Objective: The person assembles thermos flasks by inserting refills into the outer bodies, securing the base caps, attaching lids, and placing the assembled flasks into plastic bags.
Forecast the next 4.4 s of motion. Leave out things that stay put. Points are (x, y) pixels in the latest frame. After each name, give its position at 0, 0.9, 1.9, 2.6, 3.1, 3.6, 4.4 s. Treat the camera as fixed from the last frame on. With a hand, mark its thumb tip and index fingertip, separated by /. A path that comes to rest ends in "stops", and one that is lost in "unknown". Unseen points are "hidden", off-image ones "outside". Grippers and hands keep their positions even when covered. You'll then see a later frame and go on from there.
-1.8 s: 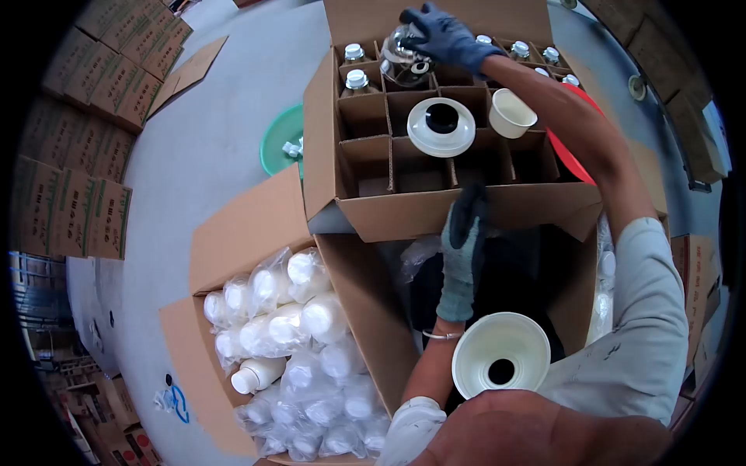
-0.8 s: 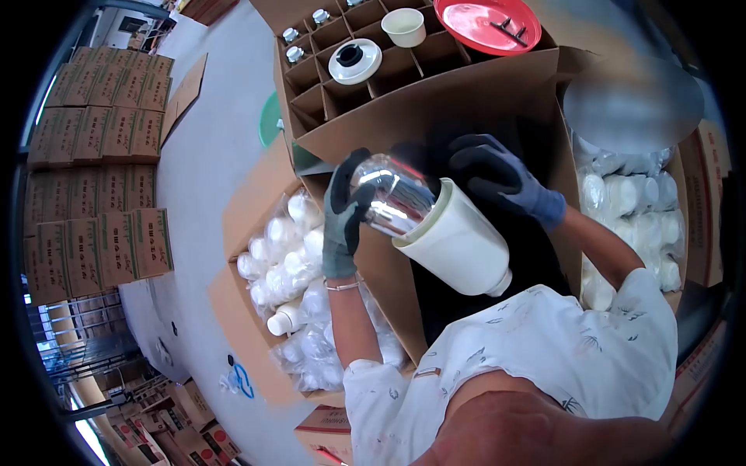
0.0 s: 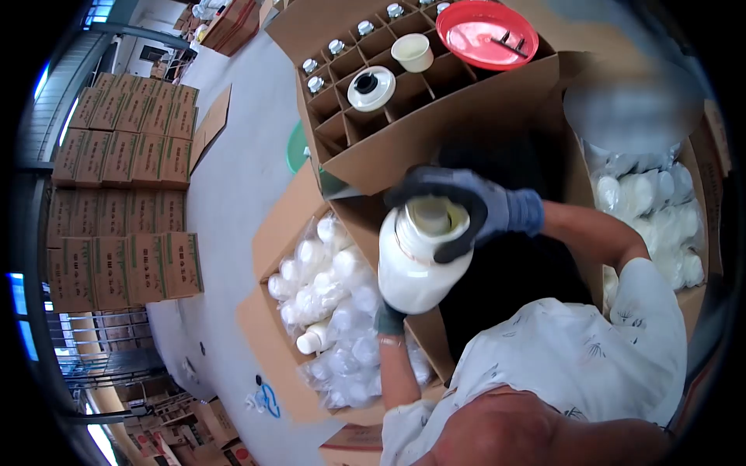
white thermos body with handle: (422, 256) (426, 209) (467, 243) (474, 256) (474, 256) (489, 273) (521, 277)
silver glass refill: (429, 217) (428, 183) (452, 230) (473, 252) (473, 252) hidden hidden
white base cap with black center: (371, 89) (371, 89) (368, 91) (410, 133) (431, 205) (480, 259) (560, 258)
right hand: (438, 262)/(399, 198) (414, 214)/(376, 149) (366, 93)/(349, 88) (424, 133)/(405, 132) (478, 142)/(460, 145) (460, 228)/(445, 222) (552, 252)/(543, 227)

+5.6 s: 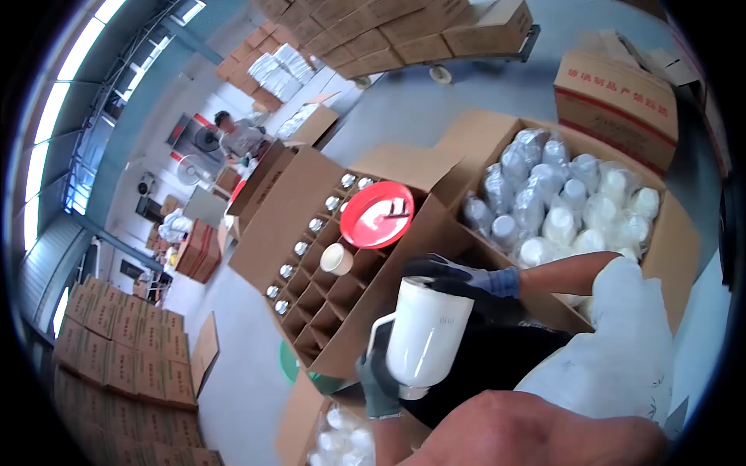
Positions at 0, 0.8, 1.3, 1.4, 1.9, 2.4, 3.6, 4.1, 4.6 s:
white thermos body with handle: (424, 336) (406, 345) (365, 367) (358, 383) (373, 387) (391, 399) (379, 383) (368, 368) (377, 395)
white base cap with black center: (438, 285) (402, 307) (355, 326) (349, 351) (365, 361) (386, 370) (378, 353) (378, 335) (343, 367)
metal two-pronged key: (395, 211) (395, 211) (395, 211) (390, 218) (382, 279) (370, 364) (367, 331) (383, 319) (370, 222)
left hand: (386, 339)/(387, 327) (372, 357)/(370, 342) (327, 388)/(335, 373) (317, 398)/(325, 384) (333, 396)/(343, 387) (355, 388)/(363, 379) (331, 386)/(339, 380) (334, 389)/(332, 381) (359, 414)/(346, 403)
right hand: (437, 286)/(417, 269) (400, 306)/(370, 284) (381, 291)/(359, 274) (387, 248)/(377, 235) (352, 232)/(346, 225) (364, 357)/(349, 366) (367, 325)/(346, 323) (364, 322)/(369, 325) (369, 230)/(368, 226)

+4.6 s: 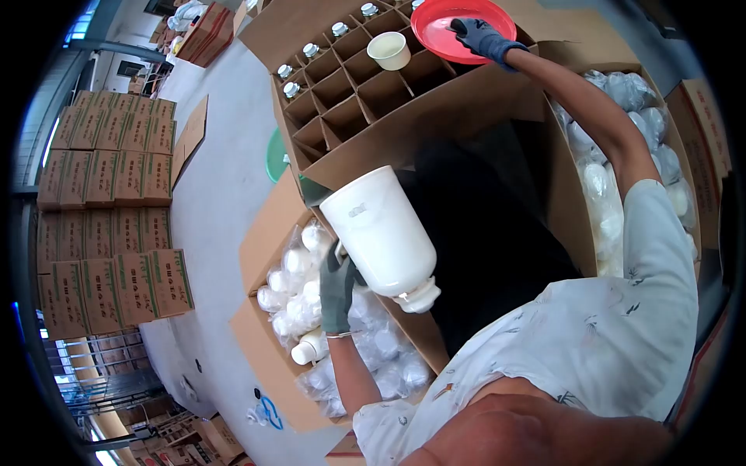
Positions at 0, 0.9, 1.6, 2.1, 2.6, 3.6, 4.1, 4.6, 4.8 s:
white thermos body with handle: (382, 236) (338, 182) (471, 244) (478, 266) (478, 266) (478, 266) (478, 266) (461, 287) (398, 328)
white cup lid: (388, 50) (400, 142) (429, 166) (445, 214) (445, 214) (445, 214) (445, 214) (404, 251) (344, 357)
metal two-pronged key: (455, 29) (464, 47) stops
clear plastic bag: (337, 272) (337, 272) (337, 272) (336, 271) (329, 213) (444, 183) (449, 249) (447, 279) (399, 330)
left hand: (356, 257)/(343, 235) (364, 211)/(355, 202) (415, 259)/(410, 243) (335, 270)/(331, 277) (244, 247)/(254, 209) (414, 276)/(413, 255) (448, 333)/(446, 325) (416, 316)/(408, 296) (395, 365)/(388, 356)
right hand: (454, 35)/(452, 31) (398, 171)/(363, 104) (431, 176)/(408, 160) (392, 176)/(374, 163) (288, 142)/(293, 155) (500, 201)/(489, 180) (527, 261)/(511, 248) (534, 292)/(526, 278) (442, 310)/(416, 302)

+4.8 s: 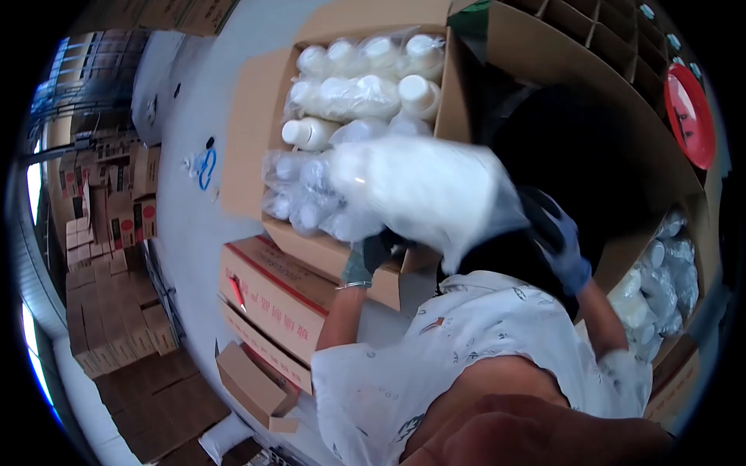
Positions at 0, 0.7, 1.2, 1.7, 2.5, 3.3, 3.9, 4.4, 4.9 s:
white thermos body with handle: (425, 192) (327, 132) stops
white cup lid: (353, 170) (322, 128) stops
clear plastic bag: (425, 195) (327, 133) stops
white thermos body with handle: (318, 134) (318, 134) (312, 139) (273, 103) (548, 89) (567, 211) (551, 202) stops
white cup lid: (296, 133) (296, 133) (299, 140) (270, 84) (694, 107) (692, 117) (691, 125) stops
white base cap with black center: hidden hidden hidden hidden (617, 139) (611, 173) (601, 160) (619, 118) (623, 52)
left hand: (391, 221)/(394, 206) (327, 141)/(328, 148) (300, 153)/(295, 154) (281, 121)/(272, 123) (526, 122)/(533, 102) (572, 141)/(584, 139) (525, 120)/(548, 123) (614, 144)/(624, 101) (628, 91)/(637, 54)
right hand: (529, 232)/(521, 200) (528, 135)/(517, 111) (486, 116)/(480, 104) (479, 119)/(462, 81) unknown

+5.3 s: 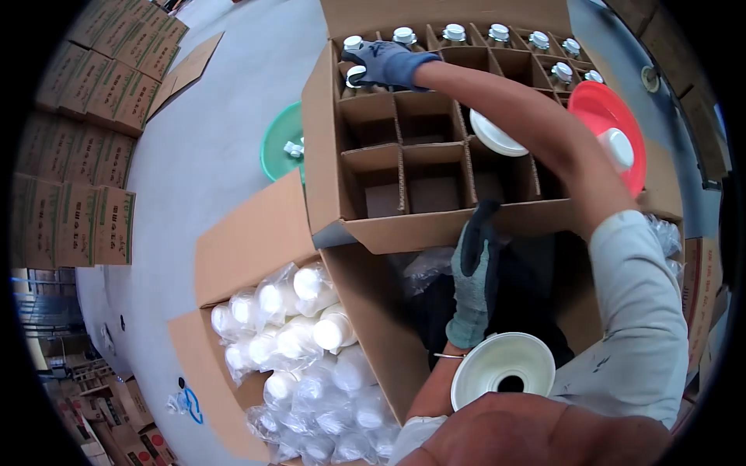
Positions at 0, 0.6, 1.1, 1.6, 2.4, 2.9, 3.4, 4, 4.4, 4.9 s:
white thermos body with handle: (504, 375) (504, 375) (511, 384) (453, 410) (450, 388) (472, 402) (529, 397) (535, 411) (535, 411) (539, 418)
white base cap with black center: (499, 132) (499, 132) (499, 132) (499, 132) (499, 132) (499, 132) (500, 120) (538, 252) (521, 312) (514, 369)
silver glass refill: (358, 78) (444, 127) (500, 381) (497, 378) (492, 373) (546, 378) (531, 390) (536, 408) (536, 408) hidden
left hand: (487, 229)/(486, 204) (459, 263)/(426, 219) (479, 400)/(447, 344) (460, 425)/(439, 415) (444, 373)/(434, 362) (407, 394)/(403, 382) (534, 372)/(519, 363) (589, 343)/(587, 308) (565, 405)/(574, 372) (527, 423)/(541, 391)
right hand: (352, 80)/(351, 58) (512, 86)/(494, 46) (568, 400)/(569, 374) outside/(545, 436) outside/(580, 443) (563, 443)/(591, 402) (526, 136)/(522, 111) (583, 285)/(554, 251) (570, 339)/(560, 305) (549, 370)/(537, 341)

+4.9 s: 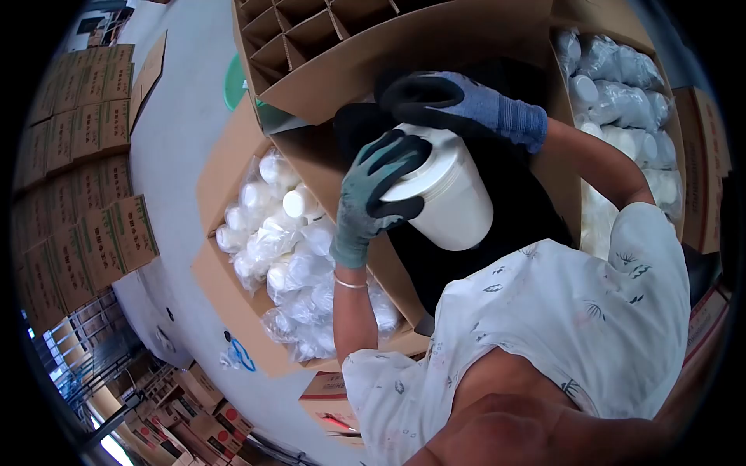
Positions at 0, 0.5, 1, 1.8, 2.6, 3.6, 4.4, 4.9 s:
white thermos body with handle: (450, 200) (464, 213) (471, 213) (499, 228) (493, 202) (480, 150) (445, 107) (361, 108)
white base cap with black center: (420, 161) (431, 184) (436, 194) (545, 211) (539, 179) (525, 115) (493, 67) (366, 45)
left hand: (427, 202)/(419, 153) (457, 228)/(425, 169) (450, 220)/(424, 171) (460, 224)/(455, 202) (432, 207)/(441, 186) (409, 157)/(402, 128) (358, 108)/(363, 88) (300, 129)/(309, 114)
right hand: (409, 122)/(394, 104) (391, 176)/(371, 171) (382, 178)/(388, 151) (525, 158)/(499, 144) (512, 144)/(498, 104) (515, 94)/(483, 80) (480, 43)/(437, 25) outside

